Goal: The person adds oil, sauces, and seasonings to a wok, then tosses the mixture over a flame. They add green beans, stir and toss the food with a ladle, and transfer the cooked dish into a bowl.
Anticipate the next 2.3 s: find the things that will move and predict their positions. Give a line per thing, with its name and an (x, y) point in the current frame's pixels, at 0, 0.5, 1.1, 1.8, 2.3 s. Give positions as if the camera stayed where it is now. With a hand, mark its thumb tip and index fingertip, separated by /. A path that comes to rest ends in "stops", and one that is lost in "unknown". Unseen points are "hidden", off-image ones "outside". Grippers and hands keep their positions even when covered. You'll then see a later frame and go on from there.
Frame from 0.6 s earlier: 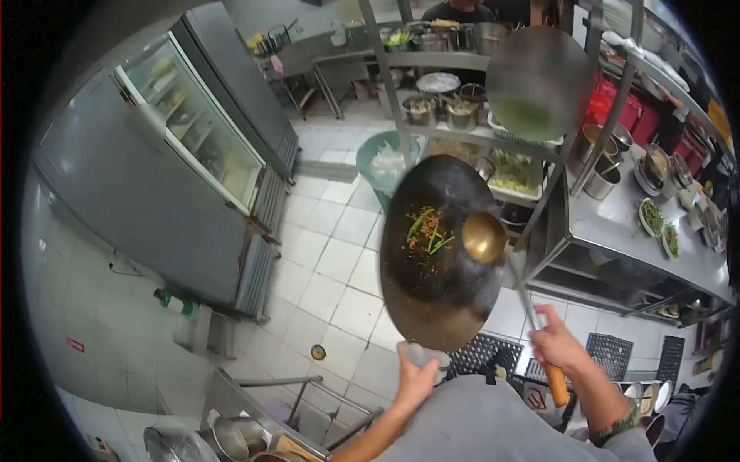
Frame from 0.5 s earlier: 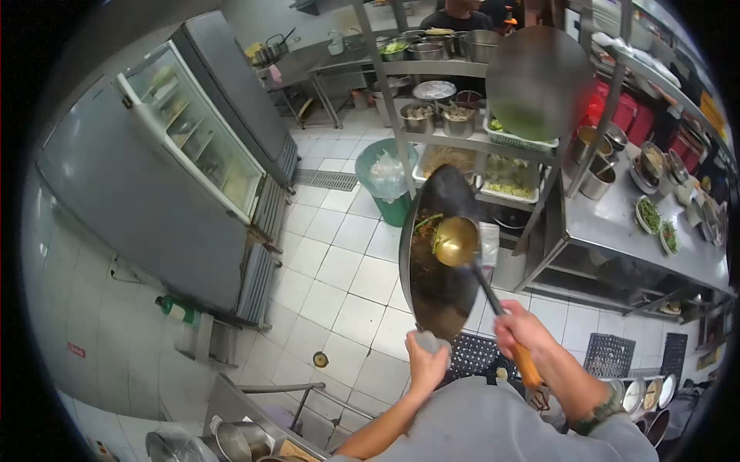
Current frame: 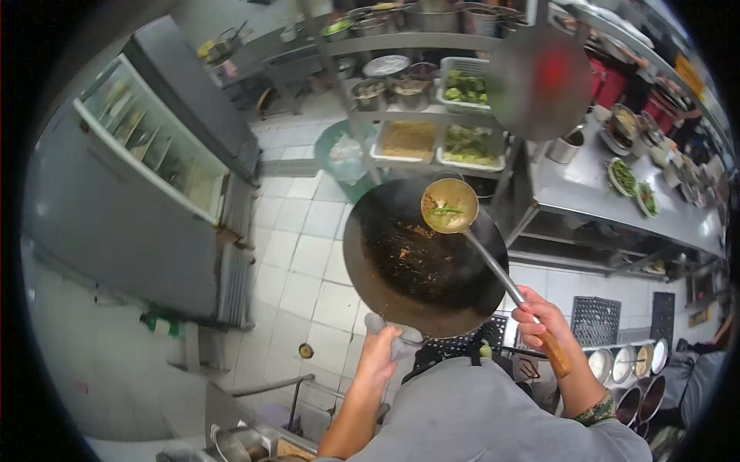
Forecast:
large black wok: (424, 259) (570, 223) (629, 175) (635, 134) (621, 102)
metal ladle with wooden handle: (495, 266) (669, 227) (661, 218) (641, 156) (651, 184)
grey cloth: (395, 334) (511, 294) (596, 213) (606, 150) (596, 123)
left hand: (399, 331)/(398, 318) (515, 282)/(514, 278) (602, 201)/(596, 199) (611, 140)/(609, 143) (602, 117)/(597, 111)
right hand: (526, 303)/(516, 289) (661, 256)/(668, 239) (656, 275)/(665, 253) (658, 219)/(659, 196) (661, 232)/(661, 209)

